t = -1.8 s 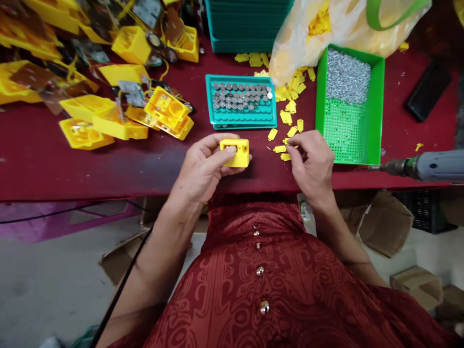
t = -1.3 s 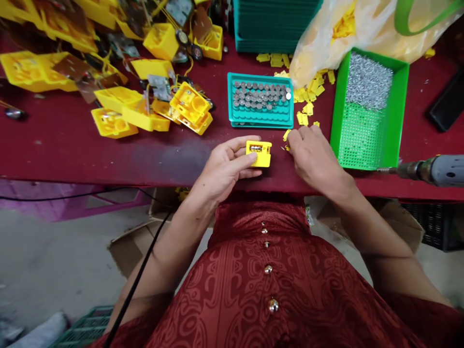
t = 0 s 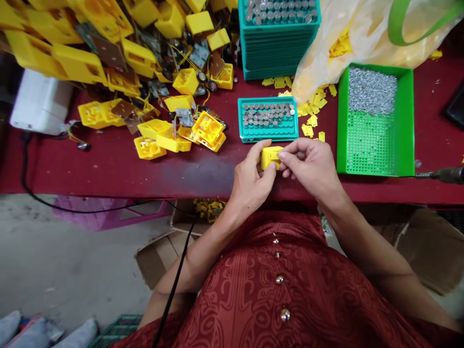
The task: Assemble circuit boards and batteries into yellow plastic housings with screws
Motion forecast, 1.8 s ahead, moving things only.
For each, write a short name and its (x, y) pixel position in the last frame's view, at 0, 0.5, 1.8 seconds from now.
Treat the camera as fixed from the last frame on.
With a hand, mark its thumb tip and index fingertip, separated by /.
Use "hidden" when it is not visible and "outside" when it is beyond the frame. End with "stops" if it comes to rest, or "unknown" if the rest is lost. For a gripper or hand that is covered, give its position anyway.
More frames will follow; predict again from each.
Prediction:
yellow plastic housing: (272, 158) (261, 160) (300, 166)
small yellow battery cover: (274, 155) (261, 156) (302, 163)
grey electric screwdriver: (451, 175) (451, 175) outside
left hand: (276, 161)/(274, 143) (263, 151)/(261, 147) (316, 171)/(298, 153)
right hand: (273, 155)/(280, 158) (264, 152)/(277, 158) outside

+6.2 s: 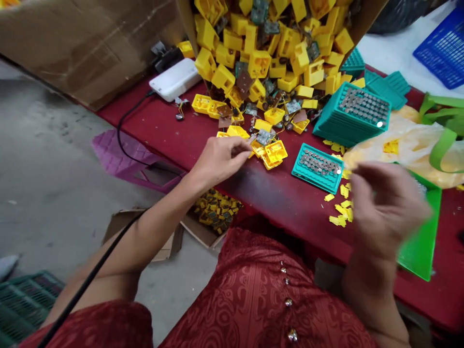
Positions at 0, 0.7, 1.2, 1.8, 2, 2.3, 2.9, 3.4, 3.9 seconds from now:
yellow plastic housing: hidden (255, 136) (246, 138) (229, 148) (237, 161) (264, 187) (273, 179) (281, 200) (279, 194)
small circuit board with wired buzzer: hidden hidden hidden hidden (253, 157) (276, 186) (290, 178) (288, 205) (299, 194)
tangled bunch of yellow housings and wires: (273, 154) (293, 158) (290, 150) (279, 142) stops
left hand: (248, 155)/(252, 156) (255, 139)/(275, 122) (259, 138)/(260, 114) (236, 151)/(231, 131) (243, 164)/(240, 148) (268, 196)/(269, 174) (298, 175)/(276, 184) (300, 191)/(287, 207) (296, 182)/(286, 196)
right hand: (325, 170)/(329, 163) (311, 150)/(309, 145) (297, 142)/(300, 139) (249, 143)/(247, 147) (260, 154)/(259, 160) (291, 195)/(288, 182) (312, 187)/(310, 176) (314, 202)/(308, 196) (318, 177)/(312, 177)

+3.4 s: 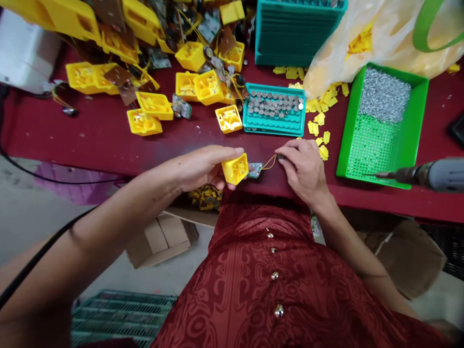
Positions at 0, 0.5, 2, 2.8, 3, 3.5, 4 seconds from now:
yellow plastic housing: (236, 169) (233, 163) (250, 157) (252, 165) (246, 170) (218, 175) (217, 171)
small circuit board with wired buzzer: (254, 170) (258, 154) (260, 131) (259, 137) (252, 134) (221, 141) (223, 138)
left hand: (252, 151)/(247, 174) (244, 142)/(244, 162) (257, 154)/(260, 142) (273, 168)/(263, 149) (264, 175)/(259, 155) (221, 183)/(234, 158) (226, 164)/(232, 154)
right hand: (280, 156)/(273, 151) (271, 124)/(267, 127) (260, 162)/(257, 164) (273, 141)/(270, 143) (267, 124)/(258, 136) (235, 156)/(229, 128) (223, 136)/(229, 138)

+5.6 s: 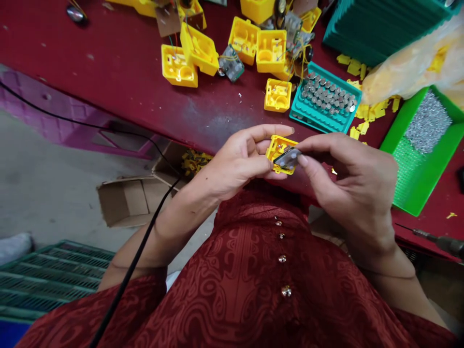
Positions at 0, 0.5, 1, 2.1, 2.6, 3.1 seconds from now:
grey electric screwdriver: (450, 245) (450, 245) hidden hidden outside outside
yellow plastic housing: (283, 155) (284, 156) (286, 156) (320, 155) (345, 164) (358, 169)
small circuit board with wired buzzer: (287, 159) (289, 159) (286, 159) (321, 155) (345, 165) (359, 169)
left hand: (288, 167)/(293, 134) (298, 172)/(297, 134) (300, 164)/(296, 137) (333, 157)/(334, 138) (356, 166)/(354, 148) (369, 172)/(368, 155)
right hand: (300, 156)/(292, 153) (305, 159)/(281, 151) (298, 154)/(287, 158) unknown

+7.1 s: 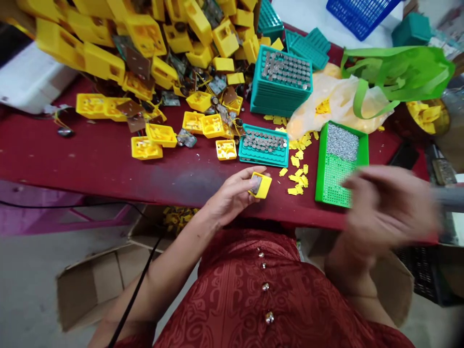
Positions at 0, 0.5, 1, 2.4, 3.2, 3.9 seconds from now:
yellow plastic housing: (260, 186) (245, 172) stops
left hand: (264, 181)/(264, 170) (248, 166)/(251, 162) (246, 159)/(250, 161) (250, 163)/(251, 161) stops
right hand: (317, 170)/(309, 162) (268, 147)/(264, 153) (269, 142)/(264, 142) (249, 164)/(250, 169) (254, 159)/(257, 163) (248, 158)/(260, 160)

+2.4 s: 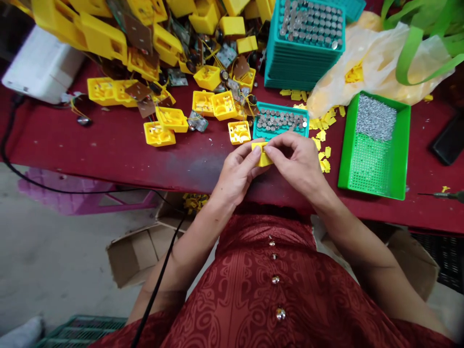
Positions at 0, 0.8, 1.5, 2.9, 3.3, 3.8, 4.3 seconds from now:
yellow plastic housing: (262, 154) (260, 153) (262, 154) (264, 154) (269, 162) (286, 160) (299, 165)
left hand: (267, 145)/(267, 144) (263, 144)/(264, 144) (264, 145)/(267, 146) (275, 160)/(270, 144) (275, 164)/(273, 150) (289, 157)/(293, 153) (307, 165)/(304, 157)
right hand: (265, 146)/(266, 152) (273, 140)/(274, 145) (265, 140)/(277, 142) (266, 153)/(270, 157) (271, 146)/(286, 150) (340, 171)/(333, 171) (316, 171)/(305, 165)

